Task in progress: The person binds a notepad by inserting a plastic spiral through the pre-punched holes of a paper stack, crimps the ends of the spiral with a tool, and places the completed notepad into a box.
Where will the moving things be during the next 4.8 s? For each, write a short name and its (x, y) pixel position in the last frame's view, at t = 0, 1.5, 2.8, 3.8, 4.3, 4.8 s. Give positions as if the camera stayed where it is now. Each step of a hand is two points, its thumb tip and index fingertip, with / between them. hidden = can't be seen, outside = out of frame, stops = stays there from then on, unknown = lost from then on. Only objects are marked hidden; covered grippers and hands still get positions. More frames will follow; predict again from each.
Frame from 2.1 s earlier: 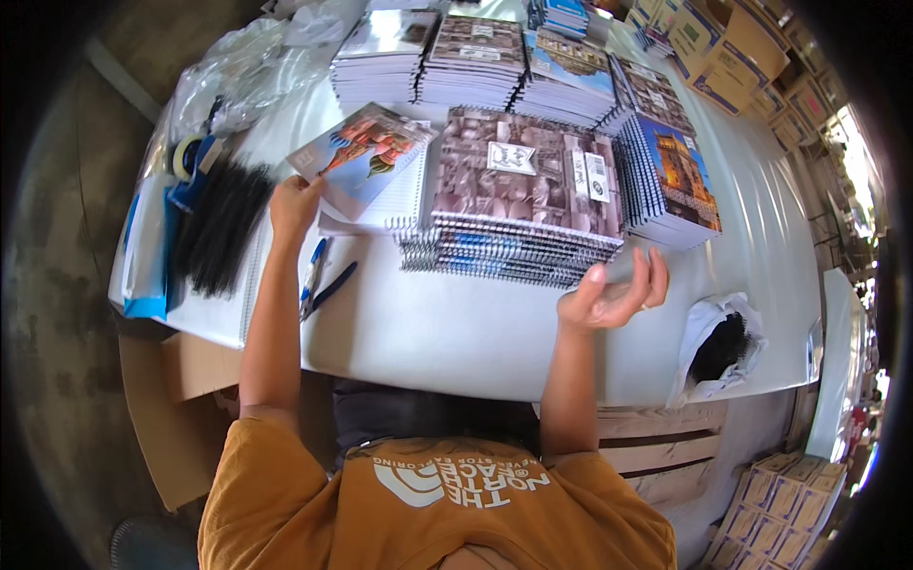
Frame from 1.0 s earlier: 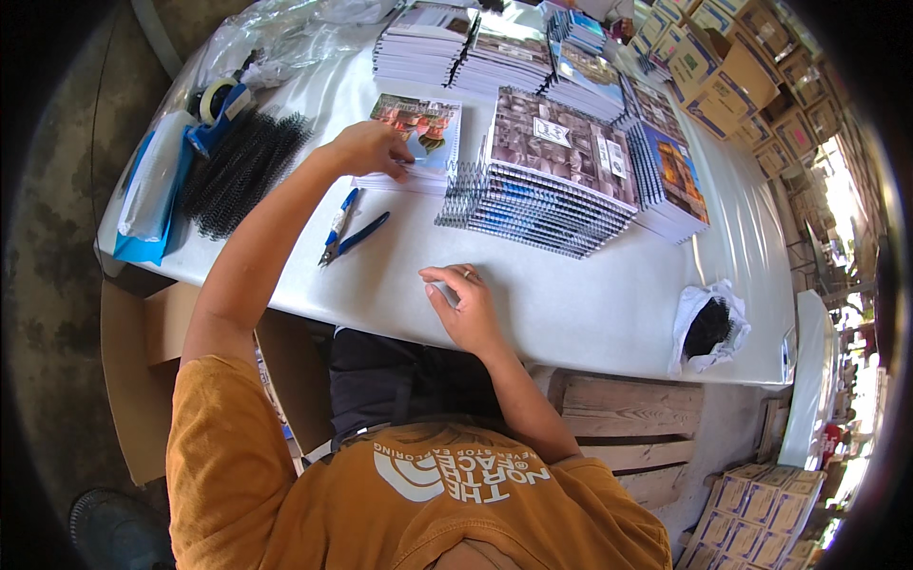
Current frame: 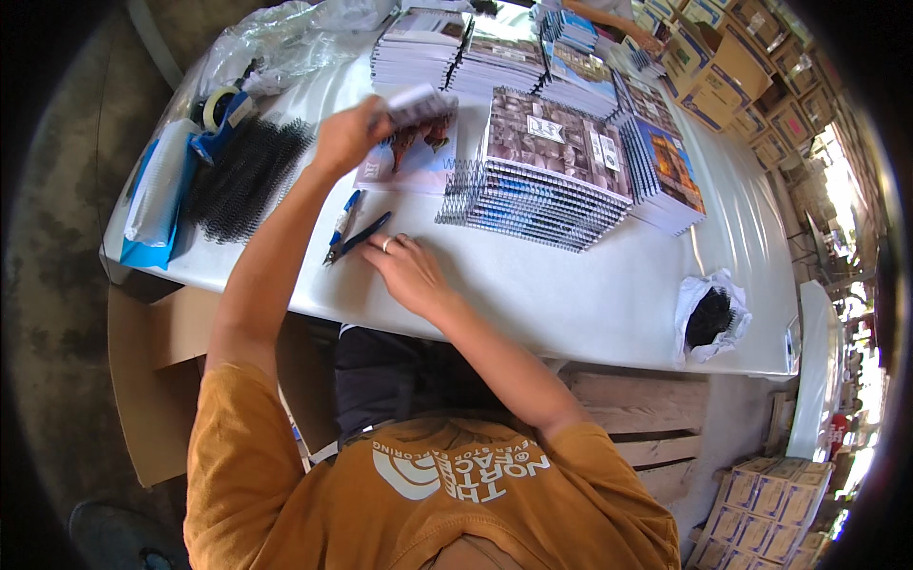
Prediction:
notepad with cathedral cover: (414, 111) (454, 275) (463, 264) (461, 276) (455, 289) (444, 297)
blue-handled pliers: (349, 232) (369, 180) stops
black plastic spiral: hidden hidden (323, 193) (359, 223) (372, 244) (311, 225)
left hand: (384, 126)/(376, 101) (396, 275)/(393, 255) (328, 178)/(330, 199) (375, 240)/(381, 217) (362, 263)/(367, 239) (402, 321)/(362, 230)
right hand: (383, 257)/(368, 248) (493, 284)/(496, 269) (519, 272)/(517, 250) (517, 288)/(512, 267) (504, 311)/(497, 284) (481, 321)/(482, 295)

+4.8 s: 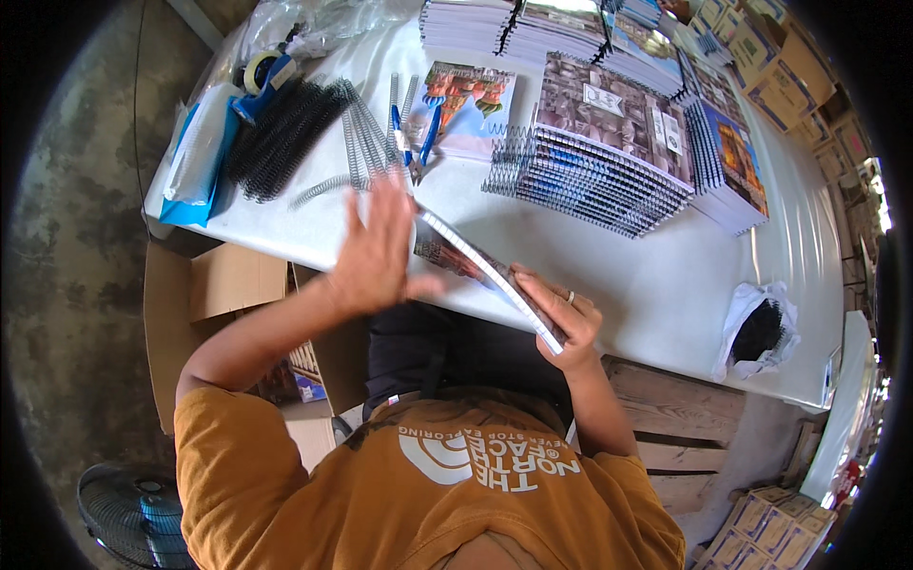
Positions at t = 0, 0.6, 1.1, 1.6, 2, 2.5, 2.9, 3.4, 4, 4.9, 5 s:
notepad with cathedral cover: (482, 271) (470, 285) (468, 297) (488, 284) (474, 275) (474, 292) (454, 273) (496, 258) (487, 274) (620, 114) (620, 114)
blue-handled pliers: (414, 142) (414, 142) (414, 142) (414, 142) (414, 142) (414, 142) (414, 142) (414, 142) (414, 142) (428, 120) (410, 141)
black plastic spiral: (347, 184) (361, 210) (324, 211) (355, 198) (407, 219) (385, 215) (420, 231) (529, 212) (507, 243) (606, 147) (606, 147)
left hand: (438, 291)/(401, 192) (439, 351)/(411, 256) (427, 297)/(387, 233) (483, 290)/(448, 243) (468, 372)/(476, 294) (481, 355)/(464, 270) (498, 368)/(505, 331) (419, 337)/(430, 256) (461, 218)/(468, 210) (437, 131)/(402, 106) (419, 157)/(397, 128)
right hand: (520, 301)/(523, 274) (499, 308)/(504, 280) (489, 313)/(487, 288) (497, 290)/(499, 247) (499, 296)/(495, 258) (475, 298)/(470, 259) (468, 295)/(476, 246) (429, 368)/(430, 253) (485, 237)/(507, 223) (661, 187)/(711, 194) (581, 205)/(617, 186)

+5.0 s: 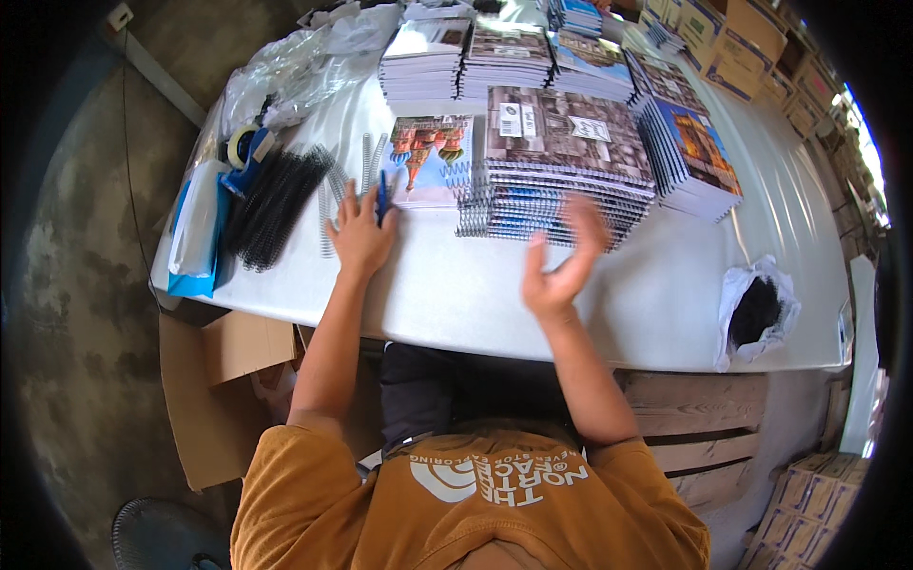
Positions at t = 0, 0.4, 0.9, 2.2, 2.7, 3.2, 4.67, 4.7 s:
notepad with cathedral cover: (429, 160) (429, 160) (424, 155) (419, 264) (471, 270) (487, 262) stops
blue-handled pliers: (379, 202) (305, 226) stops
pile of black spirals: (277, 207) (277, 207) (277, 207) (277, 207) (274, 207) (297, 213) (275, 210) (275, 210)
left hand: (394, 213)/(370, 189) (380, 213)/(366, 175) (412, 198)/(414, 187) (345, 269)/(314, 220) (300, 190)/(279, 183) (284, 184)/(277, 193) (393, 226)/(390, 213) (395, 231)/(393, 213)
right hand: (538, 233)/(566, 207) (436, 286)/(429, 265) (437, 287)/(431, 271) (474, 272)/(466, 249) (516, 286)/(509, 264) (534, 276)/(528, 251) stops

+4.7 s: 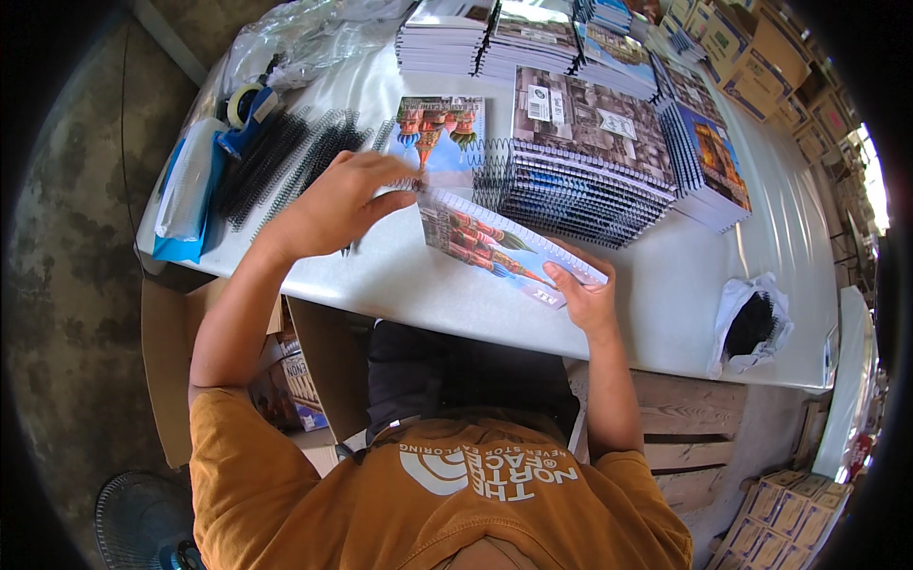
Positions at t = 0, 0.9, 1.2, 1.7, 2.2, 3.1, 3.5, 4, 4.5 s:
notepad with cathedral cover: (502, 247) (486, 269) (486, 271) (481, 277) (464, 287) (455, 320) (482, 302) (452, 324) (437, 307)
black plastic spiral: (397, 184) (401, 205) (394, 215) (387, 220) (377, 229) (371, 271) (434, 267) (394, 275) (392, 269)
left hand: (407, 204)/(407, 184) (407, 212)/(421, 147) (379, 240)/(404, 198) (384, 246)/(395, 211) (420, 297)/(345, 206) (377, 319)/(291, 219) (471, 298)/(427, 255) (467, 350)/(395, 248) (446, 369)/(392, 282)
right hand: (545, 266)/(543, 242) (535, 296)/(525, 262) (537, 299)/(526, 265) (531, 299)/(522, 274) (515, 310)/(510, 281) (487, 333)/(484, 307) (496, 306)/(488, 277) (468, 329)/(462, 294) (467, 328)/(462, 290)

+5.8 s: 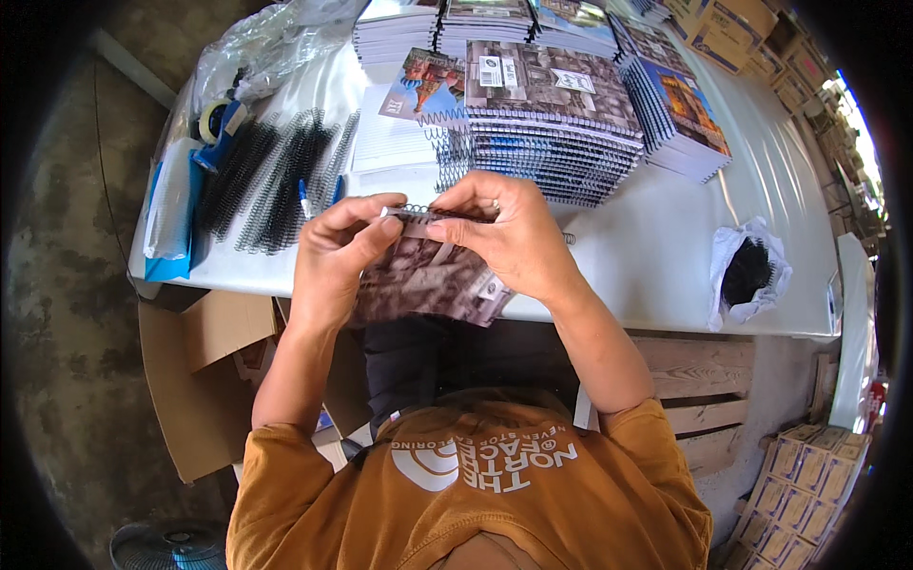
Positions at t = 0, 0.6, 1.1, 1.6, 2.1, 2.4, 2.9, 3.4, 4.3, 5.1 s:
notepad with cathedral cover: (431, 271) (512, 142) (548, 87) (548, 95) (542, 88) stops
notepad with cathedral cover: (404, 114) (404, 114) (404, 114) (435, 93) (427, 117) (418, 115) (430, 150) (467, 239) (476, 219) (473, 230)
black plastic spiral: (421, 212) (627, 169) (556, 49) (550, 52) (542, 47) stops
black plastic spiral: hidden hidden hidden hidden hidden hidden hidden hidden (354, 179) (322, 237)
left hand: (394, 224)/(393, 213) (443, 108)/(433, 104) (483, 82)/(462, 99) (406, 70)/(419, 76) (408, 170)/(401, 155) (391, 146)/(389, 139) (421, 276)/(406, 216) (396, 260)/(401, 230) (341, 171)/(348, 183) (351, 165)/(341, 209)
right hand: (431, 226)/(439, 217) (658, 109)/(682, 87) (635, 104)/(636, 101) (642, 120)/(641, 132) (626, 114)/(634, 128) (649, 121)/(661, 119) (484, 208)/(478, 193) (506, 250)/(504, 219) (522, 229)/(518, 201) (519, 249)/(508, 226)

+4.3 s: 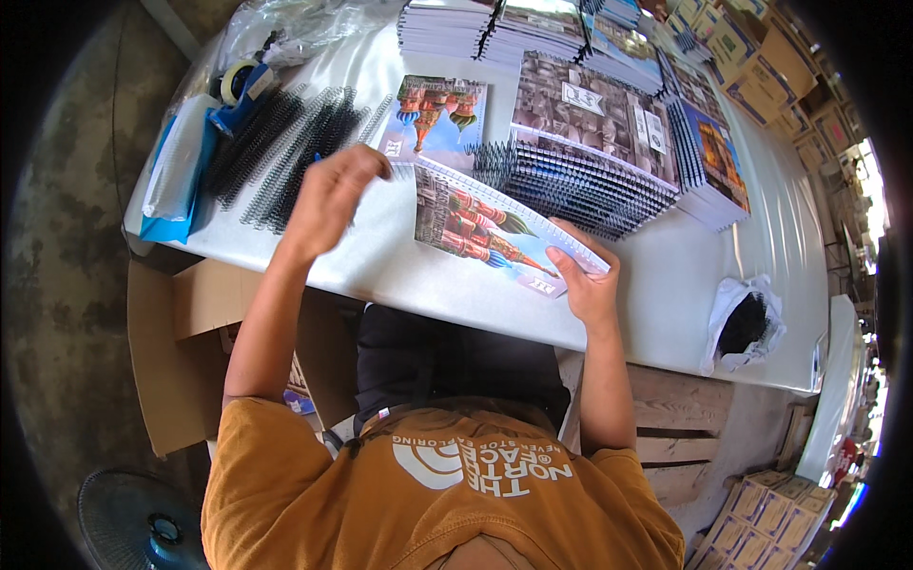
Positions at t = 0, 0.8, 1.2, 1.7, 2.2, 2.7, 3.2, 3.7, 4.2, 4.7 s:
notepad with cathedral cover: (499, 231) (495, 243) (490, 252) (486, 265) (462, 286) (461, 300) (469, 301) (473, 296) (479, 288) (438, 309)
black plastic spiral: (388, 171) (344, 227) (375, 195) (398, 213) (383, 223) (364, 232) (367, 230) (399, 228) (406, 216) (416, 281)
left hand: (376, 160)/(379, 174) (387, 156)/(370, 200) (390, 213)/(394, 187) (391, 218)/(397, 199) (429, 284)/(355, 178) (378, 256)/(278, 169) (439, 345)/(375, 257) (468, 363)/(452, 278) (488, 349)/(471, 258) (483, 339)/(473, 297)
right hand: (549, 254)/(550, 224) (544, 273)/(538, 249) (545, 270)/(539, 245) (532, 282)/(523, 257) (504, 305)/(496, 276) (497, 320)/(497, 293) (497, 317)/(501, 291) (494, 311)/(494, 286) (492, 310)/(487, 271) (453, 319)/(443, 285)

